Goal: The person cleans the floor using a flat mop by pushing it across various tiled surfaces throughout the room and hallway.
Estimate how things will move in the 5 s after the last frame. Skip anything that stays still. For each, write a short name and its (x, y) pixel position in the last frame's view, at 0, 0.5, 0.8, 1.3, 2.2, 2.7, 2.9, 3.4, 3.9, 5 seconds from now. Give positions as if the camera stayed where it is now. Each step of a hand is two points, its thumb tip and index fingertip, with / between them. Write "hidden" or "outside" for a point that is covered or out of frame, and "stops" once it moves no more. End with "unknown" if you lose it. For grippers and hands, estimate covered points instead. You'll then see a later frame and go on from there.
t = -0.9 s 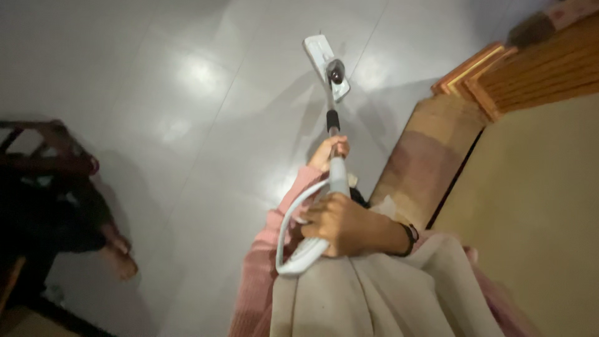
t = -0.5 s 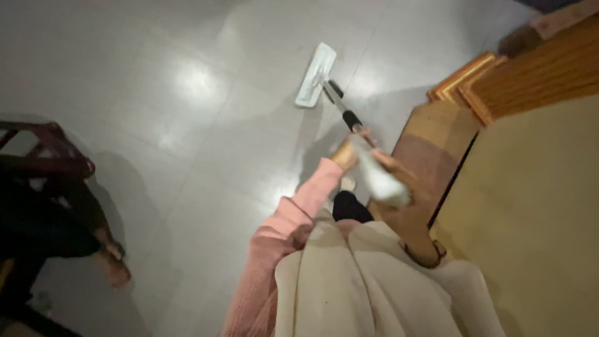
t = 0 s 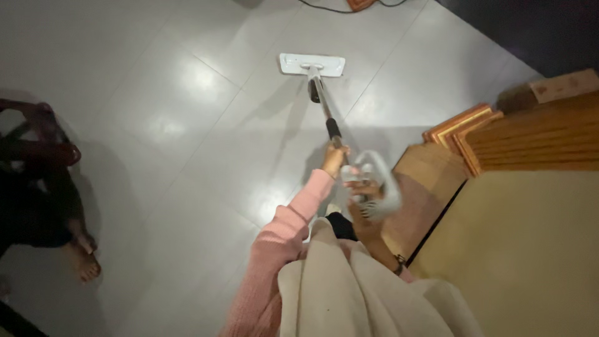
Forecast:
white flat spray mop with metal pole: (332, 127) (320, 116) (316, 161) (316, 186) (303, 139) (302, 132) (296, 136) (298, 171) (303, 180) (303, 120)
left hand: (349, 147)/(347, 139) (334, 147)/(338, 152) (335, 176)/(336, 177) (331, 203)/(333, 202) (327, 174)/(338, 173) (323, 167)/(333, 167) (318, 169)/(327, 170) (318, 206)/(333, 199) (339, 238)/(328, 203) (344, 188)/(332, 160)
right hand: (361, 206)/(365, 190) (327, 197)/(332, 190) (330, 260)/(335, 253) (322, 294)/(329, 274) (324, 205)/(322, 185) (321, 201)/(326, 195) (318, 207)/(322, 195) (319, 244)/(300, 236) (341, 234)/(334, 211) (333, 174)/(319, 164)

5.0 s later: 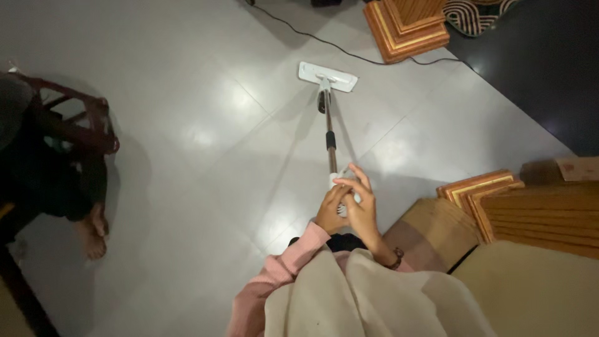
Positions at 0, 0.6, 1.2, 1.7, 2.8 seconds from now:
white flat spray mop with metal pole: (330, 139) (329, 211) (343, 233) (350, 180) (322, 161)
left hand: (355, 214)/(349, 184) (358, 292)/(348, 254) (373, 322)/(390, 300) (382, 265)/(392, 250) (321, 258)/(333, 247)
right hand: (349, 195)/(338, 182) (338, 281)/(324, 264) (376, 316)/(358, 295) (377, 261)/(372, 249) (312, 248)/(305, 243)

